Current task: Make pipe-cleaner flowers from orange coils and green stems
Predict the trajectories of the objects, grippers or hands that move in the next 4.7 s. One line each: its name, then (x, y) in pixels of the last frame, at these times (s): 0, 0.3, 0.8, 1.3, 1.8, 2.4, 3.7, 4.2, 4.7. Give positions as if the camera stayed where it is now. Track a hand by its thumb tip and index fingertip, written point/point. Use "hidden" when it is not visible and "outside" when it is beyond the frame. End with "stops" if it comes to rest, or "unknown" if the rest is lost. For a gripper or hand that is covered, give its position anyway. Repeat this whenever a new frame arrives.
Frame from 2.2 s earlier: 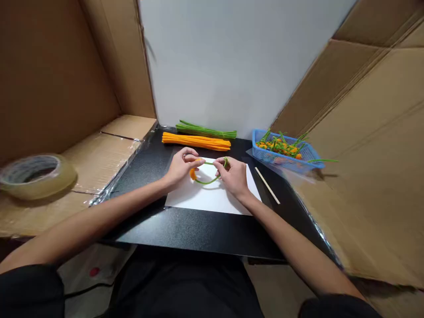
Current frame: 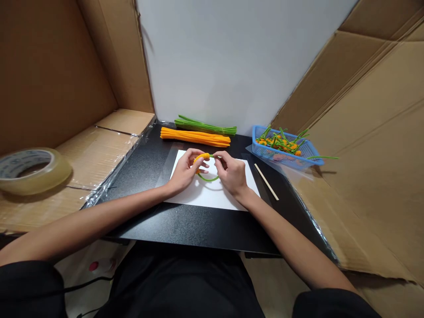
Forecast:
left hand: (208, 158)/(204, 156) (208, 158)/(204, 157) (209, 162)/(205, 159) (209, 161)/(203, 159) (208, 165)/(205, 165) (208, 163)/(203, 162) (206, 162)/(203, 161) (208, 162)/(204, 161) (208, 165)/(204, 166)

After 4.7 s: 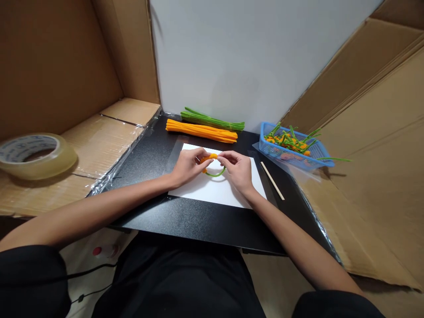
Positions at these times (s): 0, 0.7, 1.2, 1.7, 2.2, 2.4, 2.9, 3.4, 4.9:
left hand: (214, 160)/(210, 161) (217, 159)/(215, 156) (220, 153)/(213, 155) (220, 156)/(215, 154) (219, 156)/(216, 153) (219, 157)/(216, 154) (217, 162)/(214, 160) (214, 157)/(212, 157) (178, 127)/(167, 123)
right hand: (217, 156)/(217, 157) (214, 159)/(216, 151) (216, 157)/(216, 154) (219, 155)/(215, 153) (219, 154)/(215, 152) (219, 154)/(216, 153) (219, 155)/(215, 154) (219, 157)/(212, 156) (231, 160)/(231, 162)

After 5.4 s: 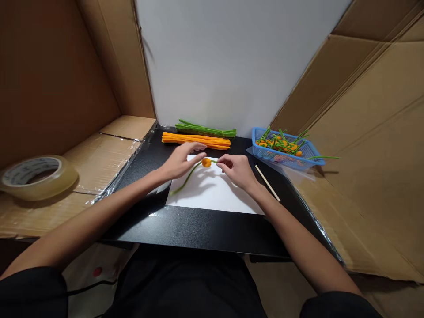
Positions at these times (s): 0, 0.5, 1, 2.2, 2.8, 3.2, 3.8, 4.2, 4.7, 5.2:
green pipe-cleaner stem with orange coil: (206, 163) (198, 166) (198, 168) (190, 163) (190, 161) (202, 152) (208, 151) (209, 157) (208, 161) (211, 158)
left hand: (204, 155)/(205, 150) (208, 159)/(204, 164) (212, 164)/(201, 166) (202, 143)/(191, 167) (202, 141)/(190, 165) (200, 143)/(206, 154) (205, 156)/(207, 151) (204, 161)/(202, 166) (213, 169)/(211, 159) (209, 161)/(210, 157)
right hand: (218, 164)/(216, 166) (213, 165)/(212, 168) (218, 164)/(215, 167) (207, 171)/(205, 175) (201, 176)/(200, 181) (220, 166)/(213, 162) (218, 169)/(213, 166) (212, 166)/(209, 164) (212, 167)/(208, 168) (211, 165)/(209, 169)

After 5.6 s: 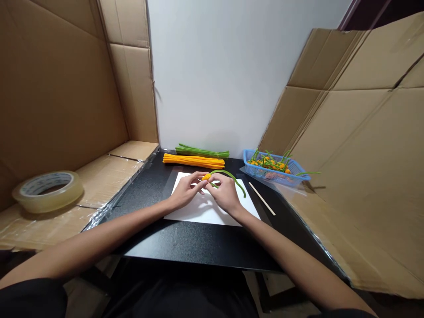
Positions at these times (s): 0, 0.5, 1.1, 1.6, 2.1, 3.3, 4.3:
left hand: (208, 180)/(210, 175) (205, 183)/(204, 183) (209, 185)/(206, 175) (204, 176)/(202, 174) (206, 181)/(205, 175) (209, 183)/(198, 183) (206, 178)/(202, 177)
right hand: (207, 181)/(207, 184) (207, 184)/(209, 188) (207, 181)/(205, 183) (205, 178)/(205, 180) (203, 181)/(204, 179) (203, 179)/(205, 179) (203, 179)/(208, 172)

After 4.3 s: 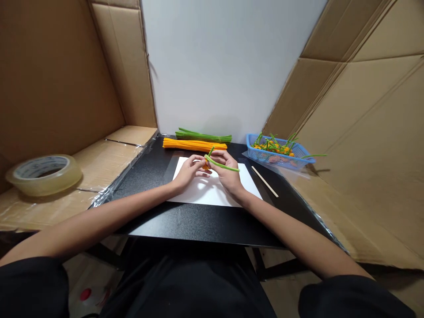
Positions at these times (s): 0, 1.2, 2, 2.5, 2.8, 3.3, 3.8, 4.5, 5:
left hand: (209, 161)/(204, 160) (212, 161)/(209, 166) (209, 159)/(204, 154) (207, 164)/(210, 159) (210, 172)/(207, 164) (214, 166)/(212, 155) (215, 164)/(210, 164) (210, 156)/(212, 156) (213, 162)/(205, 152)
right hand: (205, 161)/(211, 155) (204, 166)/(205, 168) (206, 160)/(207, 164) (212, 164)/(211, 161) (212, 166)/(211, 164) (213, 161)/(213, 159) (212, 160)/(213, 159) (211, 164)/(208, 164) (209, 155)/(212, 155)

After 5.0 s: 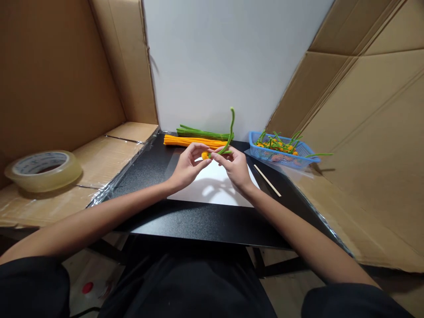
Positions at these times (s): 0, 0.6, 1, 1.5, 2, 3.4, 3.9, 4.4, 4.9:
left hand: (215, 160)/(207, 150) (213, 157)/(211, 155) (213, 156)/(213, 155) (212, 161)/(212, 159) (215, 160)/(213, 158) (215, 162)/(209, 161) (215, 161)/(206, 155) stops
right hand: (211, 153)/(214, 153) (212, 155)/(216, 159) (213, 161)/(213, 163) (213, 159)/(211, 162) (211, 158)/(214, 158) (214, 153)/(222, 150) (210, 157)/(207, 155) (210, 161)/(208, 156) (210, 161)/(211, 160)

